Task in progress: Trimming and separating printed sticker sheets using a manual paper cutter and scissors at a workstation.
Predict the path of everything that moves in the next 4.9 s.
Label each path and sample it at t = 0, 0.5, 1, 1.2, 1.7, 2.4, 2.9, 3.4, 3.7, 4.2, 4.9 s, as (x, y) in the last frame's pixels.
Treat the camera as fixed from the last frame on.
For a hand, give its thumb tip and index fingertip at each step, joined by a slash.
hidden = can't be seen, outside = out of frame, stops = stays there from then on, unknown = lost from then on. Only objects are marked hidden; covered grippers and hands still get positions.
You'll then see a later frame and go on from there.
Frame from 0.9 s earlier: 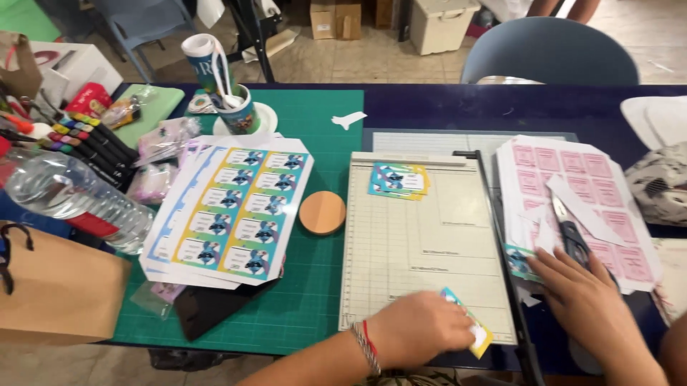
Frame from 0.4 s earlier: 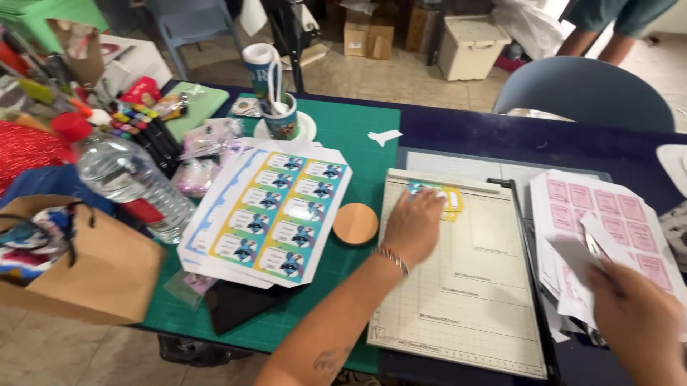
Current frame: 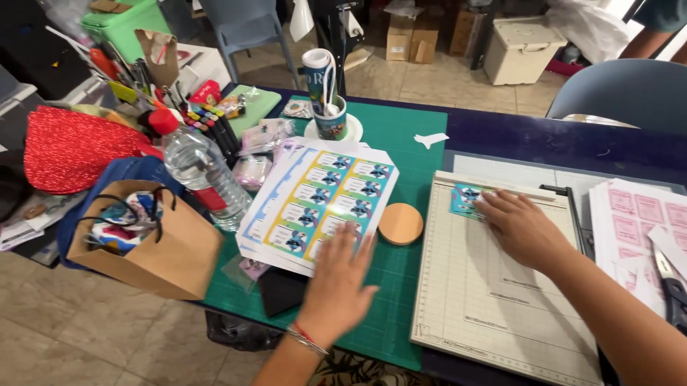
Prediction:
yellow and teal sticker sheet: (326, 207) (333, 199) (496, 298) (484, 295) (499, 303) (502, 287) stops
black paper cutter blade arm: (585, 252) (585, 252) (625, 313) outside outside (676, 287) (657, 287) (637, 292) (638, 291) (648, 285) (641, 287)
left hand: (378, 286)/(376, 235) (332, 248)/(337, 231) (427, 340)/(435, 337) (409, 334)/(424, 328) (545, 376)/(544, 292) (579, 357)/(568, 265) (579, 353)/(568, 262) stops
right hand: (487, 222)/(475, 201) (648, 379)/(646, 343) outside outside outside outside outside outside outside outside outside

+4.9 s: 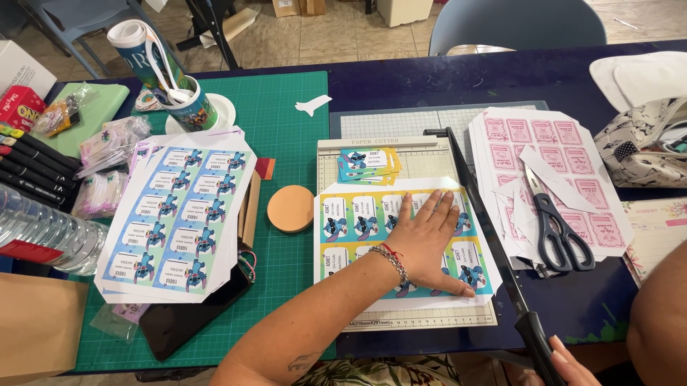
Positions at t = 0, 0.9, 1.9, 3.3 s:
right hand: (532, 378)/(553, 348) (533, 381)/(552, 349) (528, 371)/(546, 345) (543, 359)/(553, 330)

